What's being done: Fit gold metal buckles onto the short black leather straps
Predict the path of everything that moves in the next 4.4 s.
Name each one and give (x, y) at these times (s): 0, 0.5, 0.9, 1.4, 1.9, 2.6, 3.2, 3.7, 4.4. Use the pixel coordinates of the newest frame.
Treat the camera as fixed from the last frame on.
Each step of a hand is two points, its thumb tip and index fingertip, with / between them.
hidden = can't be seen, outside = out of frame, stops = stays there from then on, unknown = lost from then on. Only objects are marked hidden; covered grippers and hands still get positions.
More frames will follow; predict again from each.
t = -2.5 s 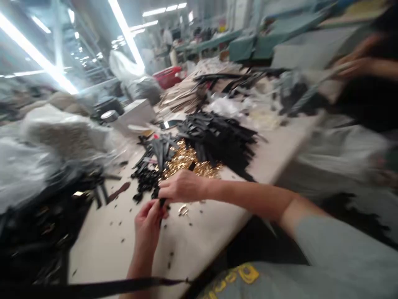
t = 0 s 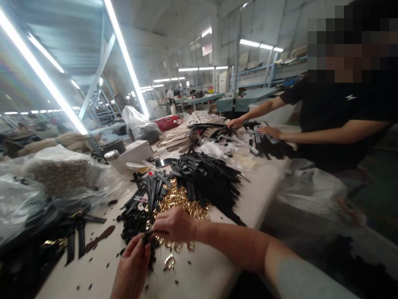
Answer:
short black leather strap: (151, 235) (149, 235) (152, 232) (152, 239) (156, 216) (165, 199) (170, 187) (170, 189) (167, 201)
left hand: (145, 239)/(142, 235) (145, 237)/(142, 237) (150, 239)/(145, 238) (151, 240)/(149, 241) (135, 229)/(136, 229) (137, 223)/(138, 218) (154, 209)/(152, 209) (176, 211)/(176, 211) (149, 221)/(145, 217)
right hand: (151, 238)/(157, 233) (150, 237)/(158, 234) (149, 242)/(146, 226) (149, 247)/(158, 235) (160, 217)/(165, 218) (167, 200)/(170, 200) (173, 189)/(175, 190) (172, 191)/(173, 192) (167, 203)/(167, 203)

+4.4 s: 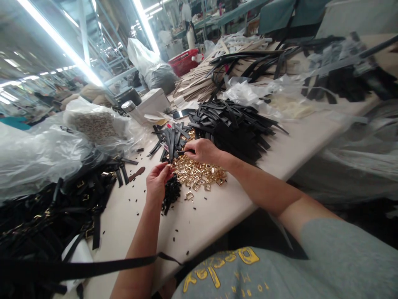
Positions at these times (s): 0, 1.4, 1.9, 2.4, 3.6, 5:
short black leather strap: (186, 151) (177, 167) (175, 169) (172, 168) (177, 172) (172, 174)
left hand: (170, 167)/(167, 164) (169, 171)/(166, 170) (166, 171)/(172, 166) (167, 170)/(172, 166) (171, 171)/(168, 169) (174, 173)/(171, 172)
right hand: (186, 153)/(186, 153) (177, 170)/(176, 171) (178, 172)/(176, 172) unknown

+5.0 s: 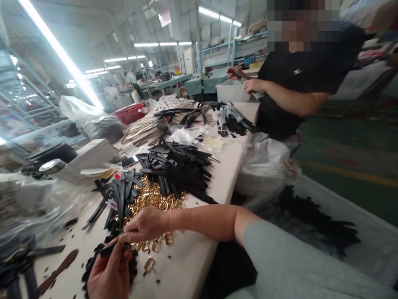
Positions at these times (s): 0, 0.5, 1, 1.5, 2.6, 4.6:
short black leather strap: (117, 243) (111, 246) (105, 250) (106, 246) (118, 234) (132, 247)
gold metal buckle: (121, 237) (121, 237) (122, 237) (113, 243) (121, 234) (130, 237)
right hand: (121, 243)/(132, 238) (138, 197)/(146, 152) (125, 233)/(115, 201) (123, 242)/(120, 241) (129, 233)/(126, 237) (126, 238)/(136, 235)

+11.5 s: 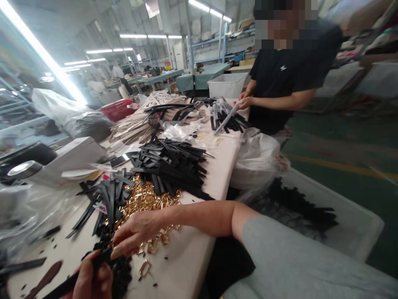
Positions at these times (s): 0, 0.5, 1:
short black leather strap: (84, 274) (75, 273) (80, 269)
right hand: (115, 264)/(122, 256) (108, 254)/(113, 254) (112, 250)/(123, 252)

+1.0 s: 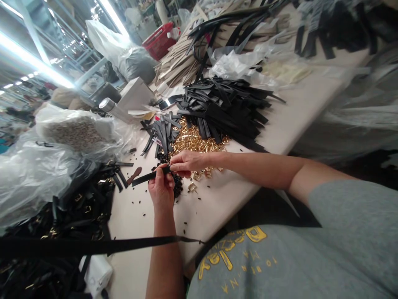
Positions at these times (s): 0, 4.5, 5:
right hand: (170, 171)/(177, 175) (203, 89)/(197, 85) (194, 98)/(196, 85)

